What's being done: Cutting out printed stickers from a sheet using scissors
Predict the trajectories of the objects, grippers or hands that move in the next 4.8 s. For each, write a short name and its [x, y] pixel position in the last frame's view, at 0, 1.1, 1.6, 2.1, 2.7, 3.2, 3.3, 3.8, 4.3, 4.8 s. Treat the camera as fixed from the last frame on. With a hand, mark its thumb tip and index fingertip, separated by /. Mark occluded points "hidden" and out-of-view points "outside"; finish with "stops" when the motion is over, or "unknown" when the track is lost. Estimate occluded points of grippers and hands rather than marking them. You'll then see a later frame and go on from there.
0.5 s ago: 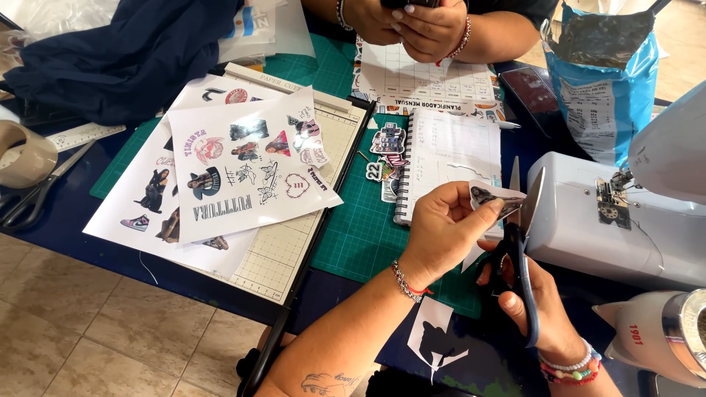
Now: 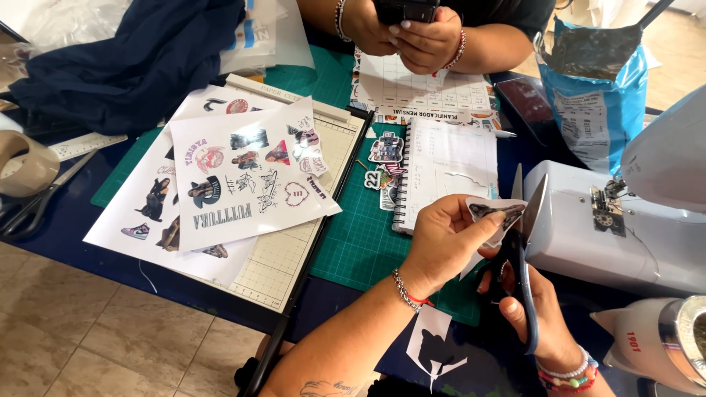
large dark blue-handled scissors: [517, 254] [523, 253] [522, 251] [513, 247] [497, 255] [489, 254] [488, 254] [504, 251] [508, 248] [510, 245]
dog head sticker: [496, 217] [511, 224] [503, 217] [486, 195] [472, 185] [468, 187] [468, 187] [495, 208] [497, 208] [501, 205]
left hand: [501, 218]/[494, 218] [502, 219]/[504, 207] [506, 225]/[490, 194] [479, 201]/[461, 179] [462, 184]/[442, 169] [458, 181]/[436, 165] [456, 180]/[434, 164] [484, 202]/[466, 184] [486, 203]/[468, 185] [488, 203]/[473, 187]
right hand: [508, 302]/[484, 254] [511, 296]/[487, 258] [509, 296]/[487, 260] [505, 300]/[480, 268] [494, 305]/[471, 278] [485, 306]/[468, 283] [484, 306]/[469, 283] [501, 306]/[468, 260] [501, 302]/[474, 268] [505, 301]/[478, 272]

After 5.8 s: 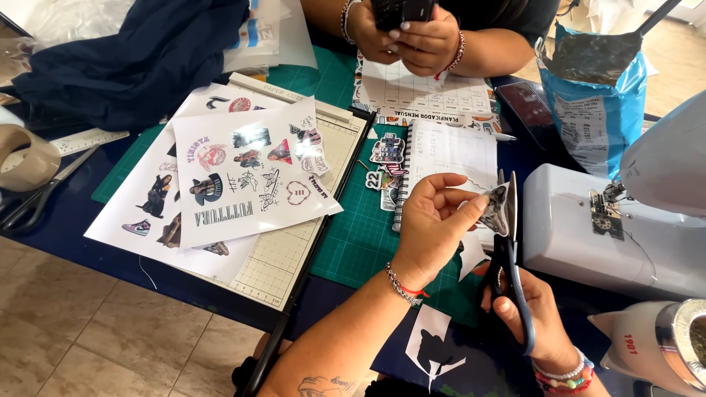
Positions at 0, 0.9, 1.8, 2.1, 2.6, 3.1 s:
dog head sticker: [495, 208] [509, 218] [501, 226] [493, 223] [485, 214] [479, 201]
left hand: [482, 202]/[466, 184] [497, 216]/[483, 193] [495, 215]/[479, 189] [488, 209]/[471, 183] [481, 202]/[464, 176] [476, 194]/[454, 170]
right hand: [499, 301]/[476, 277] [507, 296]/[481, 267] [509, 299]/[482, 262] [508, 300]/[479, 266] [504, 300]/[477, 268] [499, 303]/[474, 275]

